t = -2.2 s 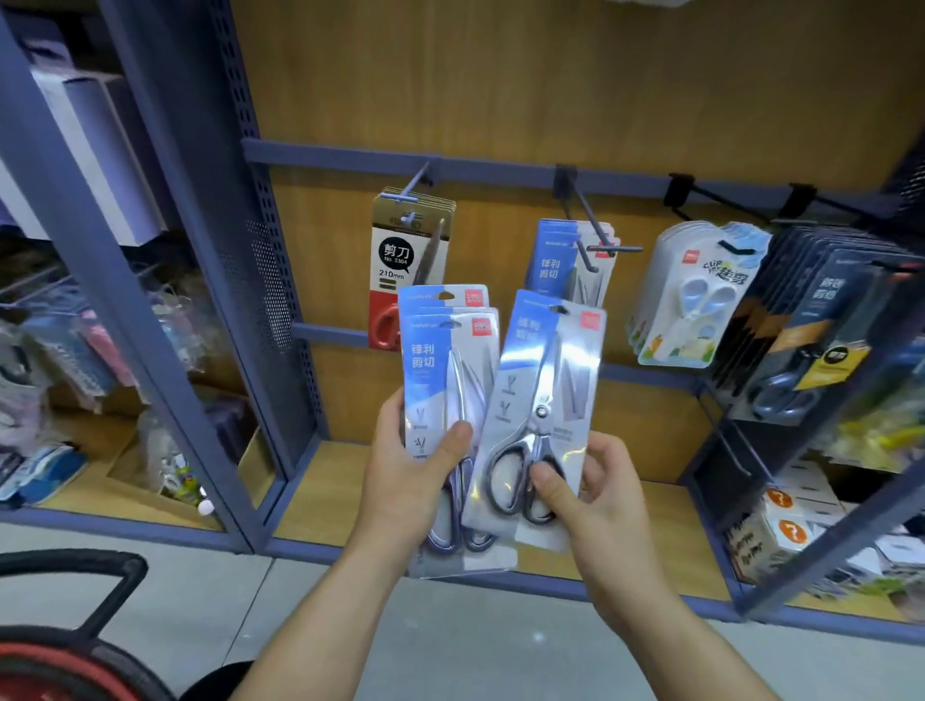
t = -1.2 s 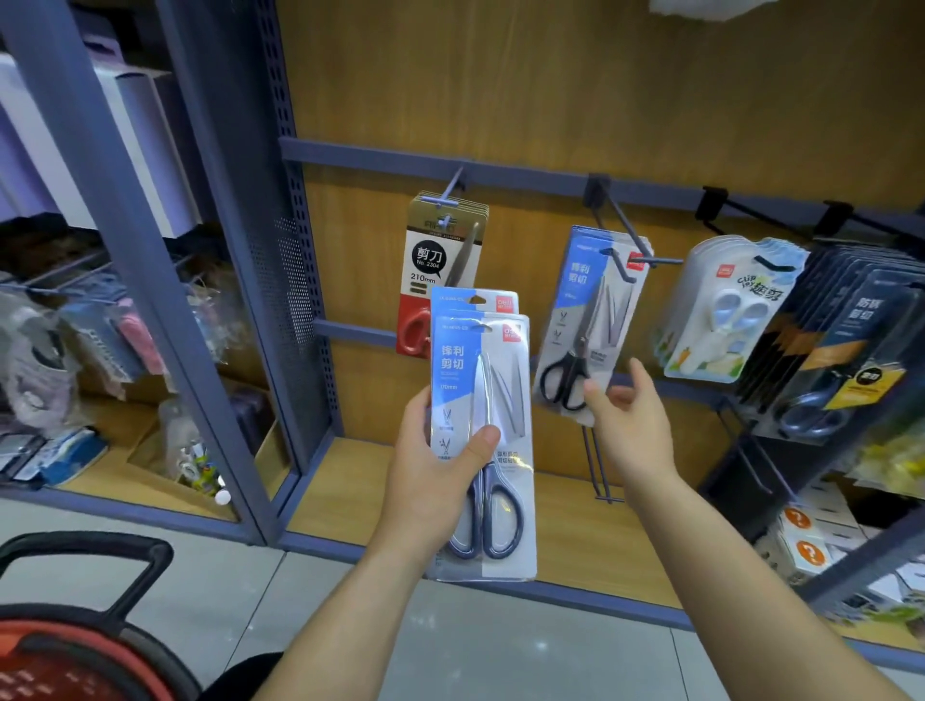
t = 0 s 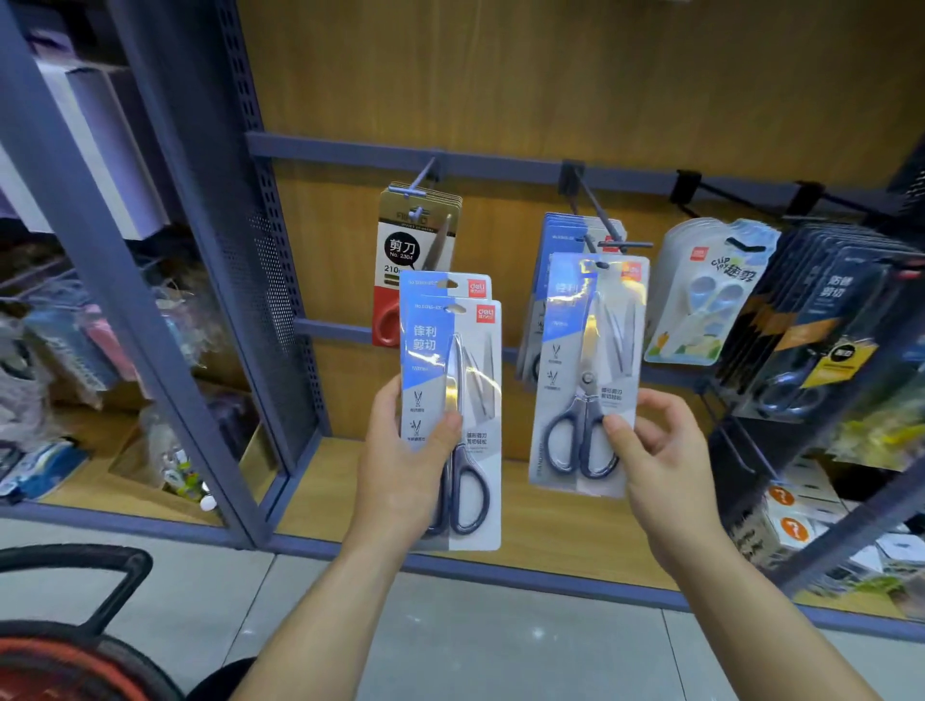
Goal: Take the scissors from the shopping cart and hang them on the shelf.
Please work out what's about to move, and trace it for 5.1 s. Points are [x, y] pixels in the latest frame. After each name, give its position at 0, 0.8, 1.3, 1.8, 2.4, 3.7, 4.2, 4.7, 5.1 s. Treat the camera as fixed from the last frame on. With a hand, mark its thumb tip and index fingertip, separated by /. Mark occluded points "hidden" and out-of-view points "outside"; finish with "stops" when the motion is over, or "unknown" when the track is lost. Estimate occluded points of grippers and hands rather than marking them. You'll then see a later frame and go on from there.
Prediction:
blue-white pack of black scissors: [590, 376] [584, 300] [584, 300] hidden hidden hidden hidden hidden hidden
blue-white pack of black scissors: [452, 422] [489, 433] [581, 389] [582, 355] [579, 312] hidden hidden hidden hidden
blue-white pack of black scissors: [445, 393] [475, 400] [467, 397] [468, 396] [508, 398] [577, 316] stops
left hand: [454, 411]/[424, 372] [491, 430]/[455, 381] [472, 424]/[444, 377] [471, 417]/[439, 376] [497, 435]/[479, 377] [426, 424]/[411, 399] outside outside outside
right hand: [610, 413]/[622, 399] [510, 474]/[524, 461] [609, 429]/[618, 425] [612, 378]/[619, 374] [523, 463]/[527, 444] [488, 440]/[515, 410] outside outside outside

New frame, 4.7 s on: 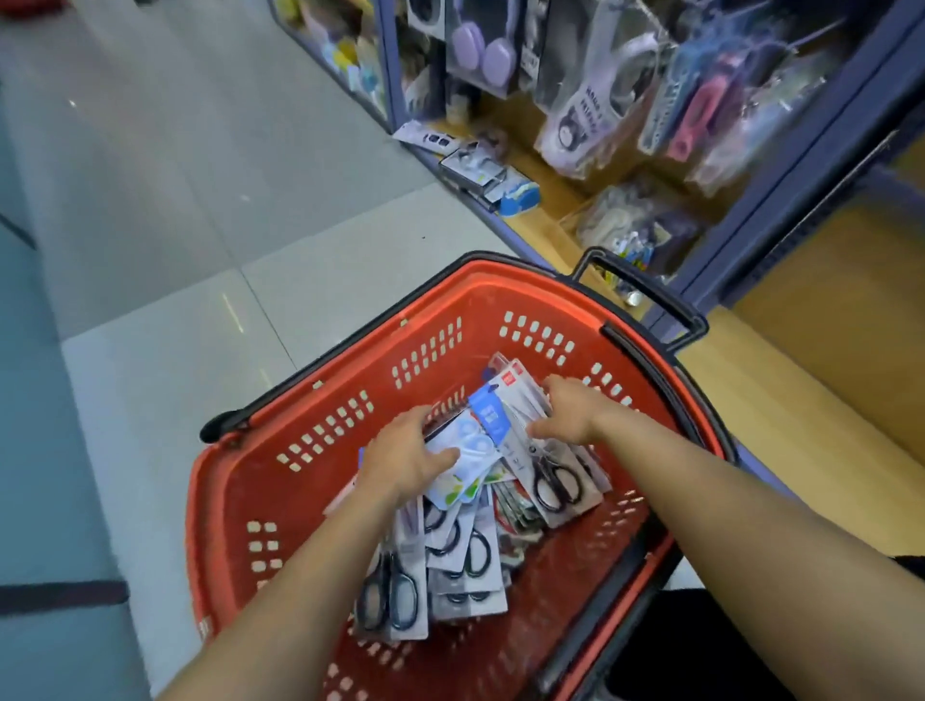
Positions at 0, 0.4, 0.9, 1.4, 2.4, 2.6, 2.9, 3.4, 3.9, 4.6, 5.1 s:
blue-white pack of black scissors: [538, 448] [529, 446] [526, 420] [513, 417] outside outside hidden outside outside outside outside
left hand: [460, 449]/[432, 406] [446, 461]/[421, 421] [434, 461]/[416, 428] [502, 425]/[465, 382] [923, 348]/[857, 246] outside outside outside outside outside outside
right hand: [527, 430]/[548, 389] [509, 441]/[522, 406] [516, 419]/[517, 401] [505, 381]/[506, 349] outside outside outside outside outside outside outside

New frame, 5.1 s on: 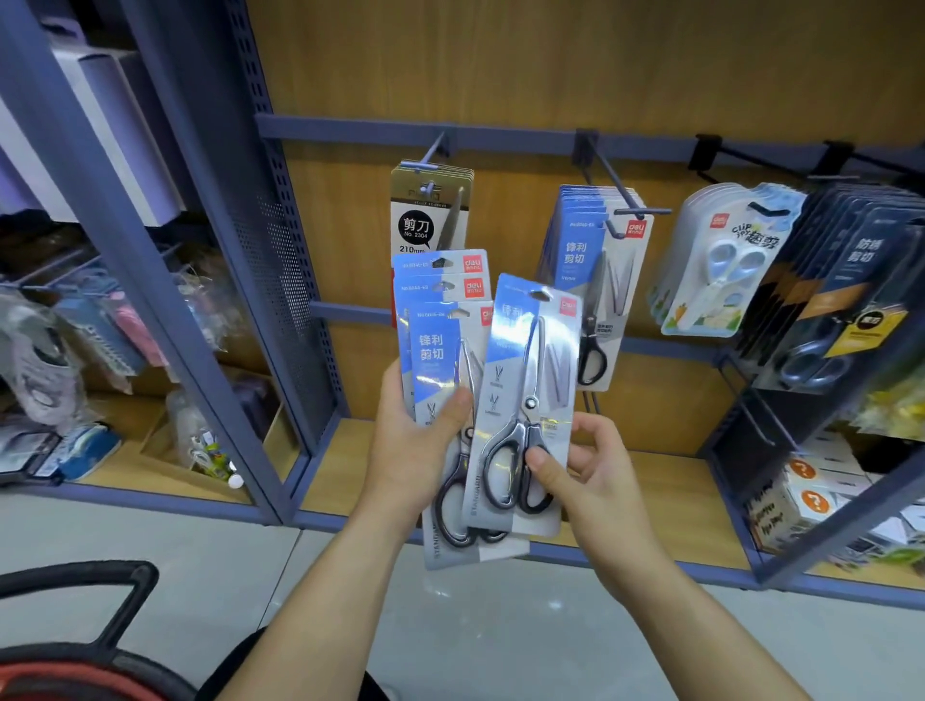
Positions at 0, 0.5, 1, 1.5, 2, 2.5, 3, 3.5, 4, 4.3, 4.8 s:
blue-white pack of black scissors: [525, 408] [610, 348] [594, 310] [589, 289] [589, 289] hidden hidden hidden hidden hidden hidden
blue-white pack of black scissors: [457, 431] [453, 429] [461, 435] [466, 429] [563, 376] [602, 339] [578, 317] [596, 309] hidden hidden hidden
blue-white pack of black scissors: [445, 397] [438, 393] [444, 399] [451, 399] [439, 400] [450, 402] [460, 403] [482, 403] [605, 340] [595, 316] [596, 305]
blue-white pack of black scissors: [442, 373] [433, 370] [440, 375] [443, 376] [430, 373] [443, 373] [451, 371] [467, 371] [457, 370] [463, 370] [470, 366]
left hand: [465, 387]/[434, 353] [450, 382]/[420, 353] [460, 388]/[430, 354] [469, 388]/[434, 352] [444, 384]/[419, 350] [456, 386]/[427, 348] [467, 390]/[438, 348] [486, 398]/[452, 354] [464, 387]/[438, 347] [470, 386]/[444, 347] [477, 386]/[455, 348]
right hand: [527, 453]/[549, 429] [611, 409]/[641, 368] [593, 347]/[613, 305] [492, 471]/[503, 439] [575, 425]/[588, 405] [623, 367]/[637, 345] [551, 392]/[579, 364] [510, 443]/[514, 426] [623, 382]/[628, 363] [615, 345]/[618, 320] [510, 434]/[517, 408]

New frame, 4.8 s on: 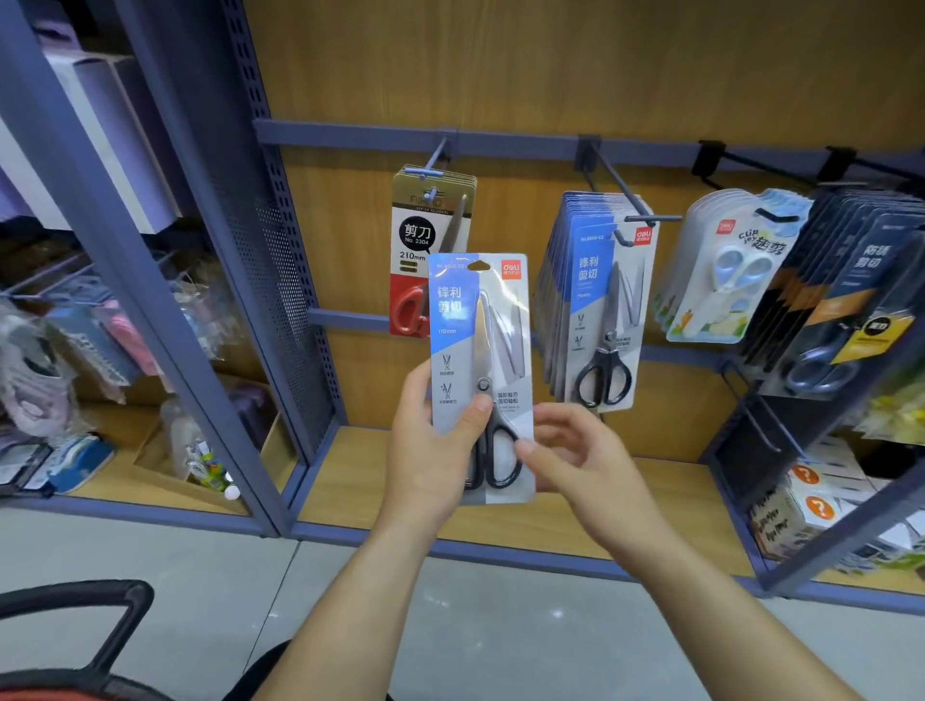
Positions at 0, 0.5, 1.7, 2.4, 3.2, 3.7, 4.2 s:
blue-white pack of black scissors: [481, 379] [612, 363] [577, 329] stops
left hand: [485, 397]/[461, 358] [510, 424]/[504, 394] outside outside outside outside outside
right hand: [518, 446]/[525, 419] [619, 424]/[636, 387] outside/[66, 631] outside outside outside outside

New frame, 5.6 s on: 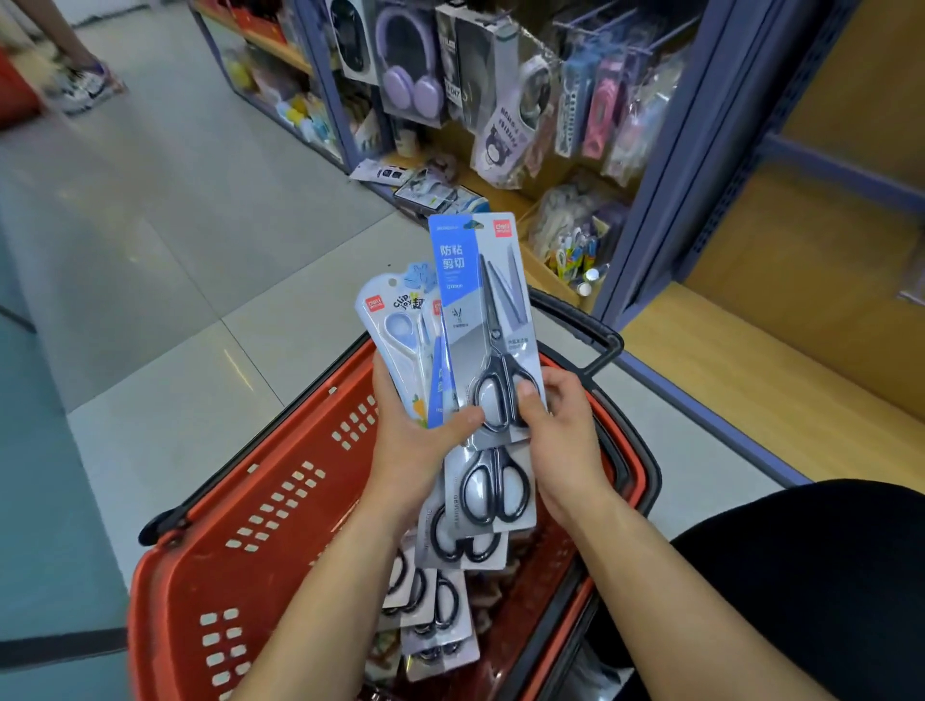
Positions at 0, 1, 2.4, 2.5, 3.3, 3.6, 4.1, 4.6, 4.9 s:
blue-white pack of non-stick scissors: [488, 330] [576, 313] outside outside outside outside stops
blue-white pack of non-stick scissors: [481, 426] [474, 375] outside outside outside outside outside outside outside
blue-white pack of non-stick scissors: [460, 470] [460, 423] outside outside outside outside outside outside outside
light blue children's scissors pack: hidden [472, 318] outside outside outside outside outside outside outside
light blue children's scissors pack: [405, 347] [395, 299] outside outside outside outside outside outside outside
left hand: [486, 413]/[411, 334] [461, 360]/[417, 325] outside outside outside outside outside outside outside
right hand: [518, 379]/[520, 374] [568, 380]/[574, 371] outside outside outside outside outside outside outside

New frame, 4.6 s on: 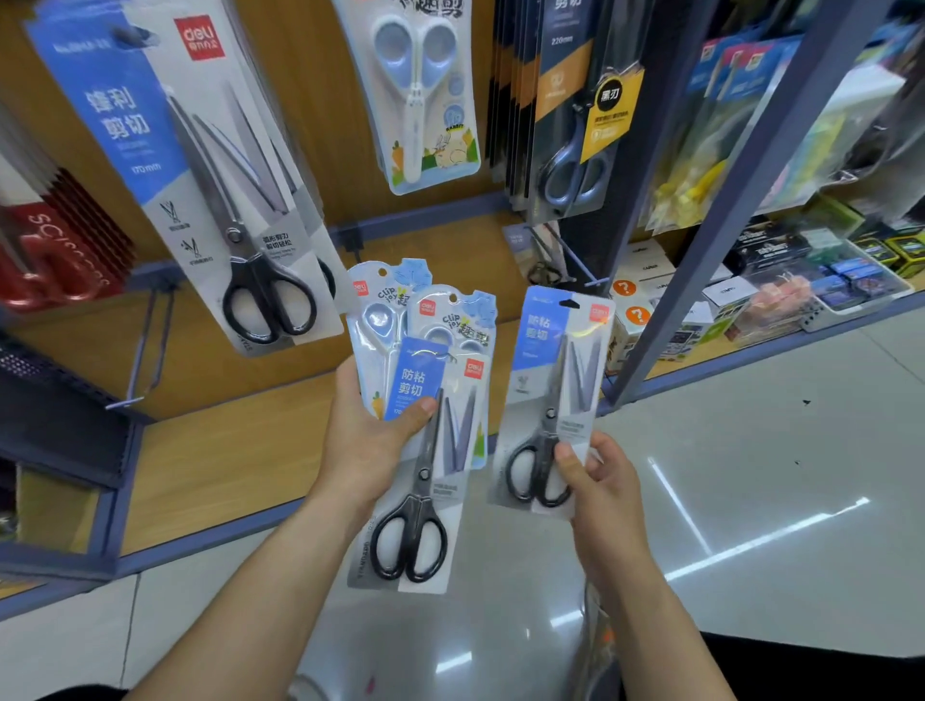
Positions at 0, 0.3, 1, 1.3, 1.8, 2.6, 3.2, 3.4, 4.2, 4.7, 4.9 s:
blue-white pack of non-stick scissors: [552, 400] [567, 374] [570, 351] [548, 315] [540, 274] [540, 274] [540, 274] [540, 274] hidden hidden hidden
blue-white pack of non-stick scissors: [422, 470] [423, 470] [430, 461] [430, 461] [442, 460] [502, 439] [571, 362] [571, 353] [531, 262] hidden hidden
light blue children's scissors pack: [448, 373] [450, 380] [455, 375] [454, 376] [460, 372] [462, 372] [463, 391] [461, 387] [479, 388] [556, 322] [510, 192]
light blue children's scissors pack: [383, 347] [386, 352] [394, 347] [392, 348] [396, 346] [406, 349] [404, 355] [401, 352] [416, 346] [423, 332] [331, 287]
left hand: [432, 401]/[390, 354] [431, 404]/[391, 358] [437, 402]/[399, 355] [436, 402]/[399, 357] [446, 398]/[405, 356] [439, 399]/[407, 351] [429, 397]/[401, 354] [429, 394]/[401, 349] [445, 398]/[412, 347] [423, 380]/[403, 330] [339, 360]/[304, 302]
right hand: [557, 446]/[555, 436] [578, 402]/[576, 394] [581, 377]/[579, 361] [559, 331]/[565, 323] [439, 482]/[493, 412] [524, 446]/[521, 438] [590, 353]/[592, 351] [591, 346]/[595, 344] [488, 400]/[487, 388] [593, 330]/[586, 308] [548, 205]/[543, 201]

